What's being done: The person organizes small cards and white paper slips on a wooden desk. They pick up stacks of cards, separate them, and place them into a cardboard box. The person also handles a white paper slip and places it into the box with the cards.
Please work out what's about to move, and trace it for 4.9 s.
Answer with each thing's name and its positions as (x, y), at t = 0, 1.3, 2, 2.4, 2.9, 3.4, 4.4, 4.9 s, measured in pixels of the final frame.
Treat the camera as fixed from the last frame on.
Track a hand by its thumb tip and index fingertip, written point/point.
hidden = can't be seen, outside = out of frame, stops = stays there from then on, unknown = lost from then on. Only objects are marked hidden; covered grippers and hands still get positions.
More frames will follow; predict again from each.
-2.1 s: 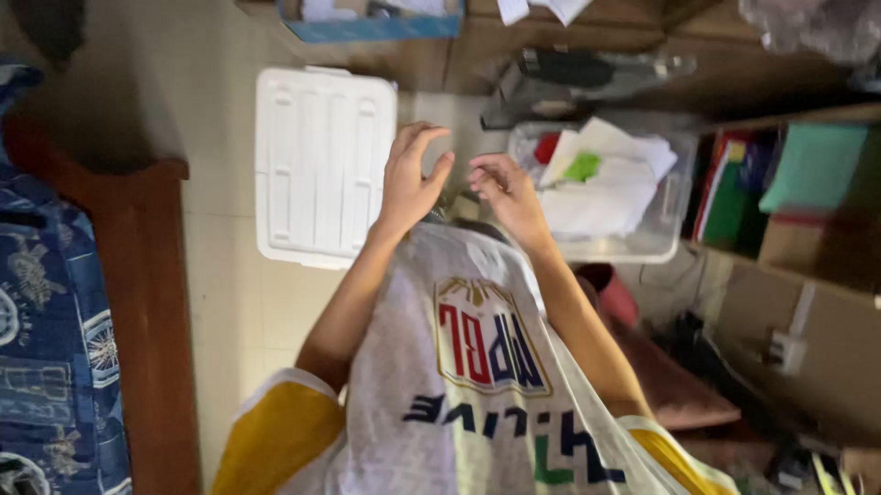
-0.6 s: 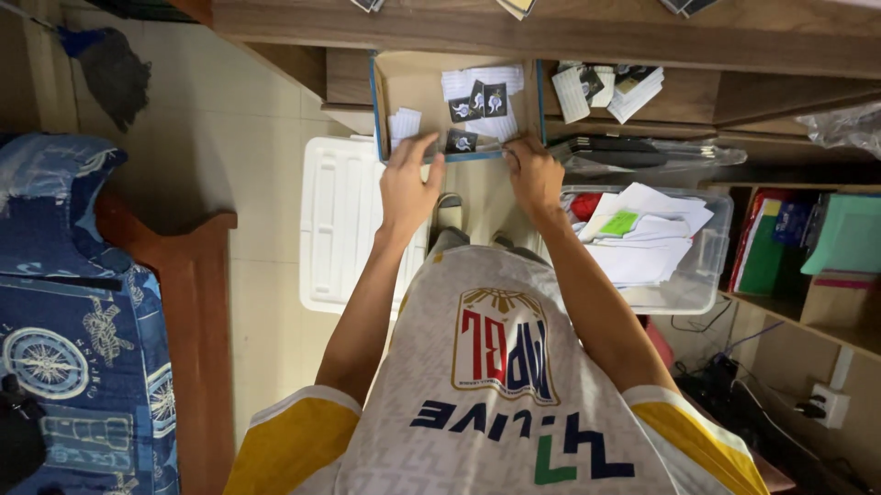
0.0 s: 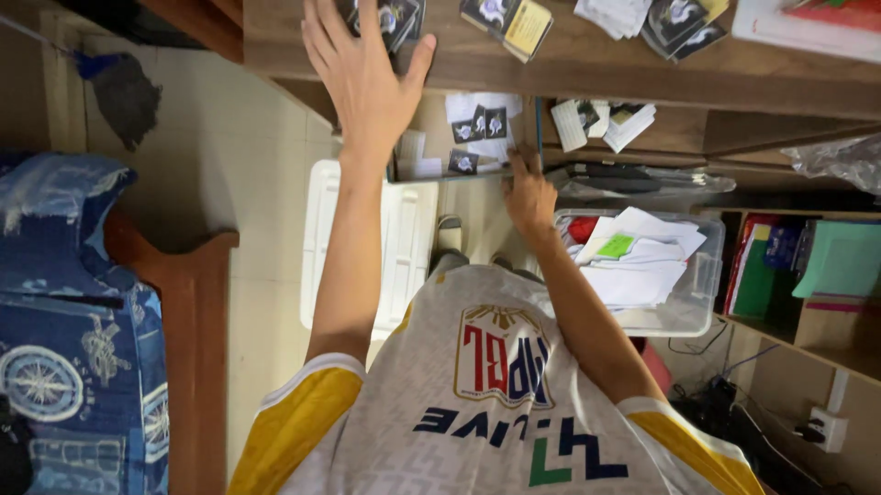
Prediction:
blue cardboard envelope box: (465, 135) (481, 163) stops
stack of black cards: (388, 21) (429, 65) (445, 66) (594, 72) (636, 33) (653, 33) (879, 19) outside
stack of black and gold cards: (507, 21) (501, 27) (521, 51) (705, 89) (738, 39) (737, 45) outside outside
red award plaque with white base: (812, 16) (812, 16) (812, 16) (812, 16) (812, 16) (812, 16) (812, 16) outside
left hand: (427, 34)/outside (456, 62)/(430, 34) (467, 72)/(462, 22) (594, 103)/(622, 29) (659, 85)/(640, 16) (667, 80)/(642, 8) (816, 51)/outside (854, 16)/outside
right hand: (504, 180)/(511, 150) (487, 62)/outside (515, 87)/(540, 31) (657, 119)/(727, 71) (682, 74)/outside (671, 101)/outside outside outside

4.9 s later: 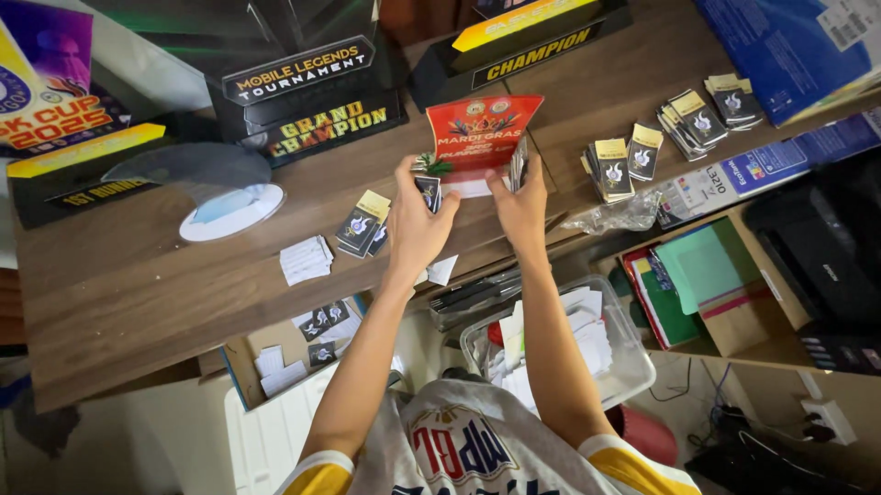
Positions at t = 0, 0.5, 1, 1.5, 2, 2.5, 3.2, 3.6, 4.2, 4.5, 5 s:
stack of black cards: (427, 190) (436, 185) (440, 236) (450, 240) (423, 220) stops
stack of black and gold cards: (516, 168) (525, 155) (511, 199) (480, 224) (492, 221) stops
stack of black and gold cards: (363, 224) (363, 224) (363, 224) (363, 224) (363, 224) (363, 224) (373, 249) (350, 248) (406, 233) (445, 212) (453, 205)
stack of white paper slips: (306, 258) (306, 258) (306, 258) (306, 258) (306, 258) (328, 280) (328, 283) (326, 279) (363, 254) (398, 228) (399, 220)
red award plaque with white base: (476, 143) (484, 137) (431, 190) stops
left hand: (456, 194)/(413, 157) (462, 183)/(421, 146) (467, 237)/(435, 201) (466, 251)/(457, 208) (450, 256)/(436, 216) (353, 281)/(310, 243) (370, 291)/(342, 265) (366, 287)/(344, 261) (395, 267)/(371, 242) (424, 245)/(401, 218) (425, 237)/(399, 203)
right hand: (489, 171)/(510, 149) (494, 154)/(511, 139) (492, 210)/(530, 181) (485, 230)/(494, 198) (461, 250)/(473, 235) (389, 250)/(427, 216) (397, 258)/(420, 217) (395, 255)/(392, 214) (429, 245)/(444, 207) (465, 233)/(481, 192) (470, 227)/(487, 185)

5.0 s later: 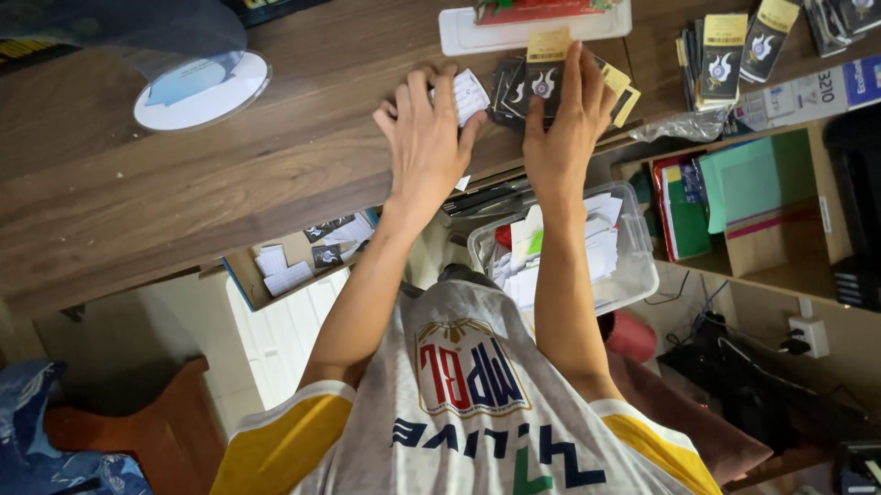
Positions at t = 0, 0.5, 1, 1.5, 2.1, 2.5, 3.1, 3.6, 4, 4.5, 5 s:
blue cardboard envelope box: (300, 257) (300, 257) (300, 257) (300, 257) (300, 257) (300, 257) (300, 257) (300, 257) (300, 257) (352, 244) (376, 239)
stack of black and gold cards: (545, 76) (541, 101) stops
stack of white paper slips: (464, 96) (455, 110) (410, 140) stops
left hand: (481, 117)/(450, 66) (477, 126)/(437, 66) (395, 252)/(387, 236) (349, 265)/(334, 241) (295, 154)/(251, 111) (298, 139)/(251, 95) (303, 147)/(251, 100) (308, 157)/(261, 112) (350, 272)/(347, 265) (401, 276)/(379, 240) (386, 282)/(385, 261)
right hand: (539, 104)/(577, 40) (556, 97)/(602, 62) (407, 248)/(396, 249) (360, 260)/(334, 256) (310, 136)/(326, 68) (311, 130)/(316, 66) (314, 135)/(315, 71) (313, 141)/(308, 80) (364, 260)/(354, 257) (406, 265)/(390, 238) (423, 263)/(413, 251)

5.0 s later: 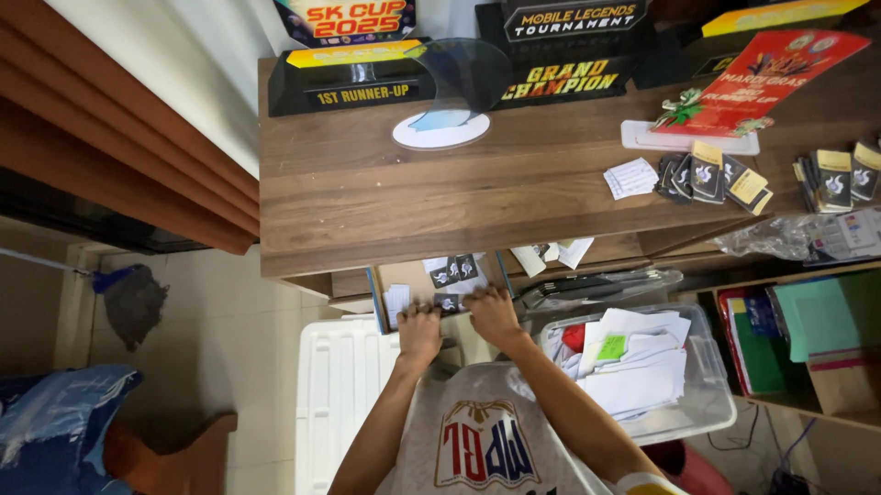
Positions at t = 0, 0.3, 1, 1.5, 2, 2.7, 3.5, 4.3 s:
blue cardboard envelope box: (438, 286) (438, 284) (438, 275) (434, 265) (426, 258) (409, 254) (403, 255) (340, 270)
left hand: (434, 331)/(437, 312) (433, 333)/(437, 319) (435, 333)/(443, 310) (430, 332)/(444, 310) (432, 344)/(444, 317) (427, 355)/(439, 318) (352, 282)/(312, 254) (285, 319)/(255, 293)
right hand: (473, 316)/(466, 304) (472, 312)/(468, 308) (477, 308)/(468, 305) (477, 308)/(467, 304) (481, 317)/(468, 315) (483, 323)/(461, 312) (486, 326)/(462, 317) (477, 312)/(443, 306)

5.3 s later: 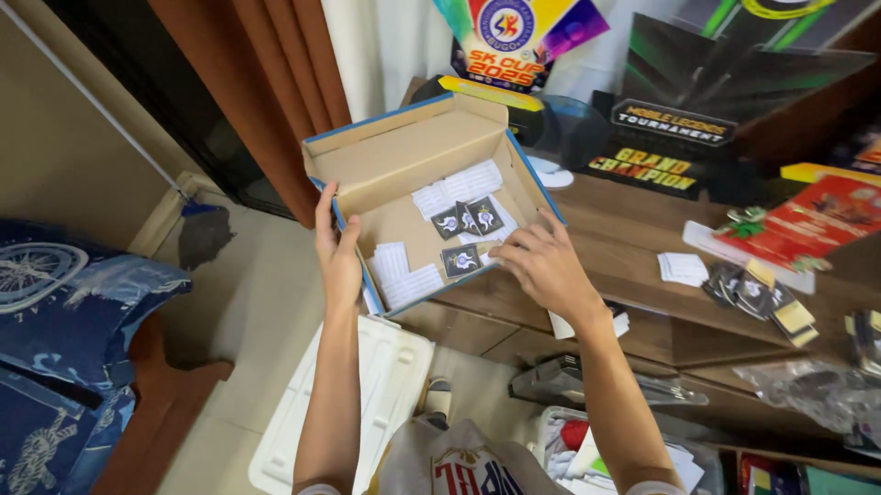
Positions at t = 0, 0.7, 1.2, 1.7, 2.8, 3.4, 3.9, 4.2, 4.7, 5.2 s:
blue cardboard envelope box: (427, 199) (415, 225) (414, 233) (420, 236) (420, 236) (420, 236) (404, 230) (391, 235) (390, 228) (382, 217)
clear trophy with white oval base: (551, 168) (551, 168) (551, 168) (551, 168) (591, 224) stops
left hand: (355, 220)/(334, 183) (360, 263)/(335, 237) (359, 274)/(331, 251) (453, 339)/(440, 307) (593, 292)/(592, 263) (593, 307)/(597, 274) (446, 317)/(439, 289) (329, 273)/(307, 253) (327, 247)/(310, 225) (329, 246)/(313, 226)
right hand: (507, 264)/(495, 255) (511, 275)/(501, 266) (530, 264)/(513, 233) (583, 219)/(628, 193) (635, 229)/(641, 220) (628, 256)/(665, 237) (490, 266)/(486, 241) (483, 265)/(483, 256) (485, 269)/(485, 261) (489, 269)/(487, 261)

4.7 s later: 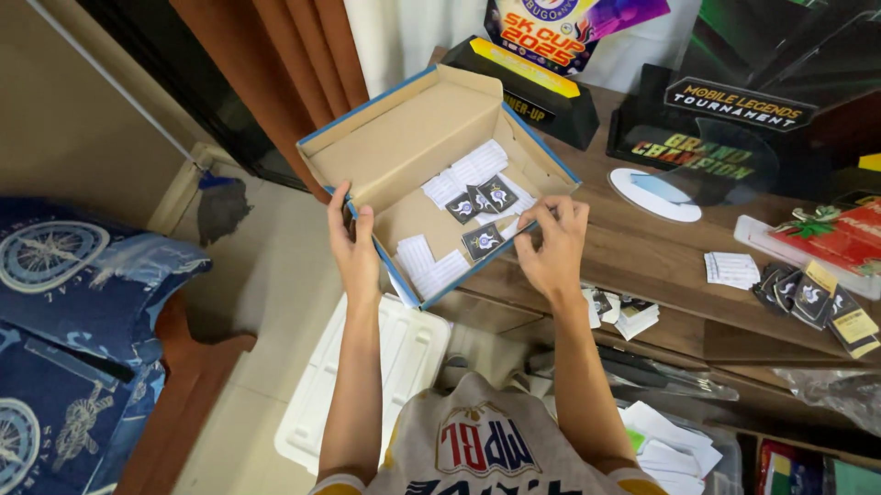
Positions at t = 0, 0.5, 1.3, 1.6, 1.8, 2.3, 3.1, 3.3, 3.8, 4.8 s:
blue cardboard envelope box: (438, 179) (429, 168) (432, 159) (443, 151) (453, 151) (471, 145) (488, 132) stops
left hand: (365, 207)/(348, 185) (366, 206)/(351, 185) (363, 199)/(354, 190) (366, 186)/(356, 193) (372, 169)/(361, 175) (399, 140)/(387, 142) (405, 118)/(399, 120) (400, 117)/(400, 116) (443, 169)/(438, 152) (638, 228)/(604, 177)
right hand: (523, 233)/(524, 224) (527, 233)/(526, 225) (524, 239)/(524, 231) (526, 240)/(526, 233) (525, 240)/(525, 232) (526, 236)/(526, 228) (525, 233)/(524, 222) (525, 233)/(525, 217) (586, 237)/(596, 218) (649, 216)/(702, 192)

